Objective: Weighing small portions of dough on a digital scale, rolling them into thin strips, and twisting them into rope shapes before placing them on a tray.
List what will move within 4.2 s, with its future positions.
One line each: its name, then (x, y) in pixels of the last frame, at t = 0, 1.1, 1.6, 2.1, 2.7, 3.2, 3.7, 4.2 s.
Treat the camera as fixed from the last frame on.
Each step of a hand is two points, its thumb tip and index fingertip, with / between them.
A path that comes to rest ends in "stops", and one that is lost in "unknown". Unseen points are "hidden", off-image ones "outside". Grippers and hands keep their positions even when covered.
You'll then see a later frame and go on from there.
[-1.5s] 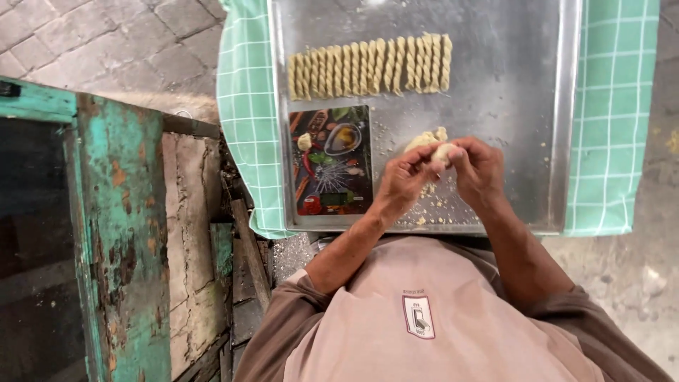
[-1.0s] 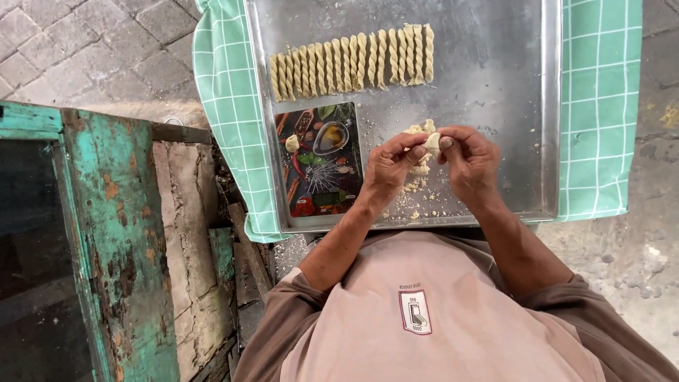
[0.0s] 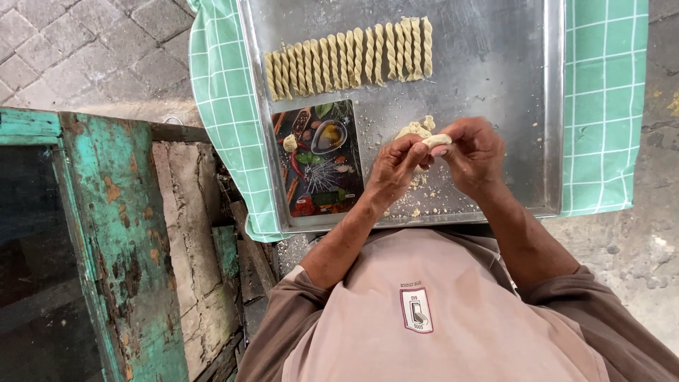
left hand: (426, 145)/(432, 152) (424, 148)/(436, 158) (427, 141)/(429, 144) (417, 140)/(428, 140) (420, 158)/(432, 117) (333, 165)/(351, 86) (244, 117)/(252, 71) (264, 106)/(248, 88)
right hand: (432, 146)/(444, 131) (431, 159)/(434, 146) (434, 146)/(438, 131) (423, 159)/(428, 141) (437, 139)/(451, 91) (392, 187)/(391, 129) (472, 131)/(467, 102) (446, 107)/(457, 66)

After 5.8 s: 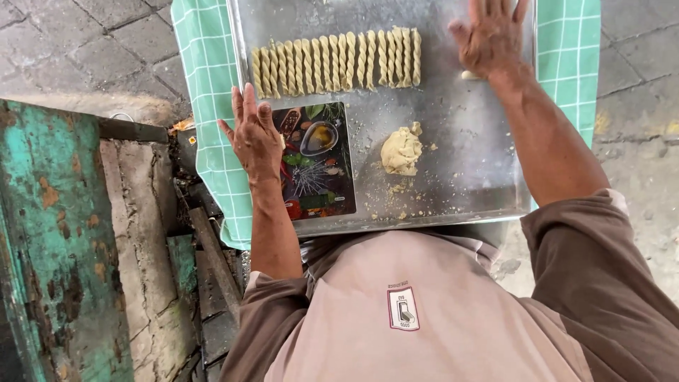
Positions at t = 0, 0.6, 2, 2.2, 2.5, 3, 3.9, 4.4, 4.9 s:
small piece of pale dough: hidden hidden (467, 55) (467, 80) (468, 127) (454, 54) (461, 105) (465, 134) (449, 68)

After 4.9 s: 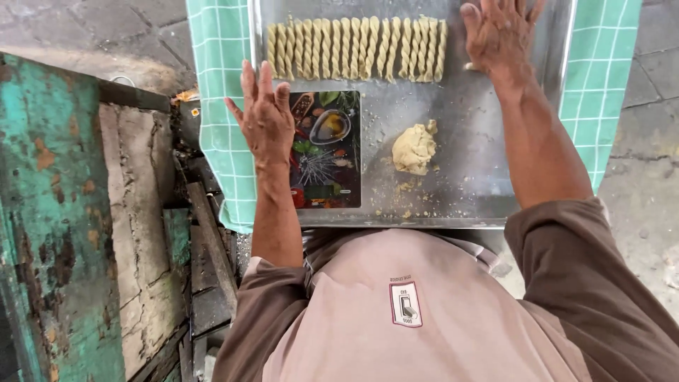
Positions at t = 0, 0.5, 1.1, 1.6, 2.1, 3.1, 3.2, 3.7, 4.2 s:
small piece of pale dough: (474, 67) (476, 129) (473, 107) (471, 90) (473, 87) (478, 83) (475, 117) hidden hidden
right hand: (466, 7)/outside (458, 149)/(480, 111) (466, 76)/(488, 36) (468, 55)/(483, 19) (467, 63)/(488, 13) (481, 37)/outside (477, 79)/(495, 33) (460, 114)/(470, 71) unknown

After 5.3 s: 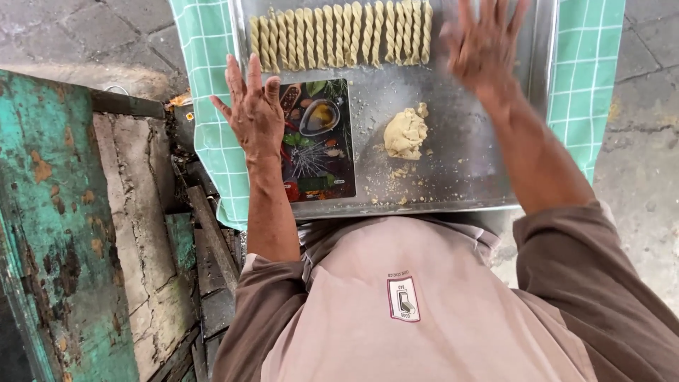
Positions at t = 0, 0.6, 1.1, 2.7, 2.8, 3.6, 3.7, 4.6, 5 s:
small piece of pale dough: hidden hidden (466, 91) (472, 44) (472, 45) hidden hidden hidden (478, 62)
right hand: (447, 20)/outside (437, 35)/outside (480, 34)/outside (449, 17)/(461, 21) (445, 20)/(456, 20) unknown

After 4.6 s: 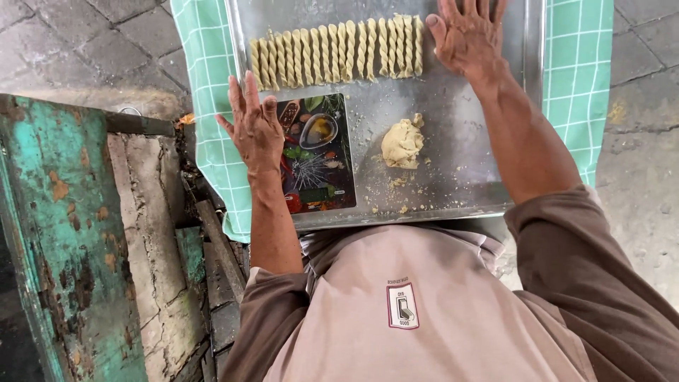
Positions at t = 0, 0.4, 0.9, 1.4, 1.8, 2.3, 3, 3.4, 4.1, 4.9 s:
small piece of pale dough: hidden (471, 75) (444, 74) (468, 75) (453, 86) (475, 67) (467, 77) (467, 76) (466, 83) (476, 79)
left hand: (272, 101)/(250, 73) (281, 100)/(254, 75) (276, 103)/(255, 75) (275, 102)/(254, 74) (278, 100)/(255, 73) (277, 100)/(257, 73) (445, 77)/(451, 73) (451, 106)/(459, 72) (432, 96)/(444, 83) (440, 105)/(455, 70)
right hand: (434, 18)/outside (453, 79)/(447, 75) (445, 32)/outside (472, 70)/(474, 53) (455, 75)/(457, 47) (440, 55)/(447, 6) (485, 78)/(480, 74) (467, 103)/(477, 67) (485, 93)/(485, 78) (454, 105)/(468, 64)

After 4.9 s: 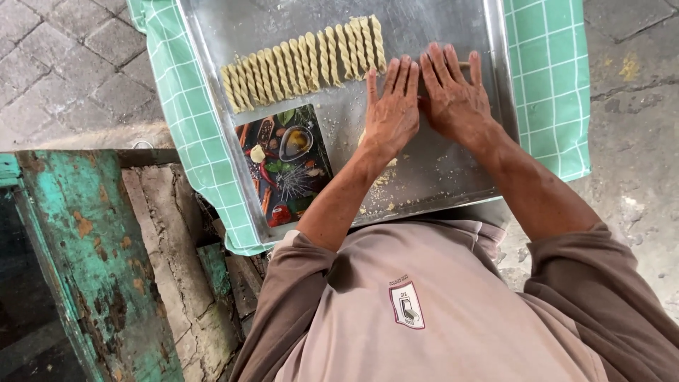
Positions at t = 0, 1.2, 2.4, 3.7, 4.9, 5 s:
small piece of pale dough: (435, 67) (408, 60) (430, 86) (430, 83) (421, 86) (413, 88)
left hand: (405, 99)/(413, 62) (384, 94)/(381, 73) (401, 90)/(404, 90) (403, 89)/(405, 92) (410, 99)/(409, 84) (403, 97)/(401, 91)
right hand: (417, 97)/(423, 54) (401, 35)/outside (455, 80)/(450, 79) (453, 76)/(446, 71) (432, 81)/(434, 71) (424, 86)/(424, 78)

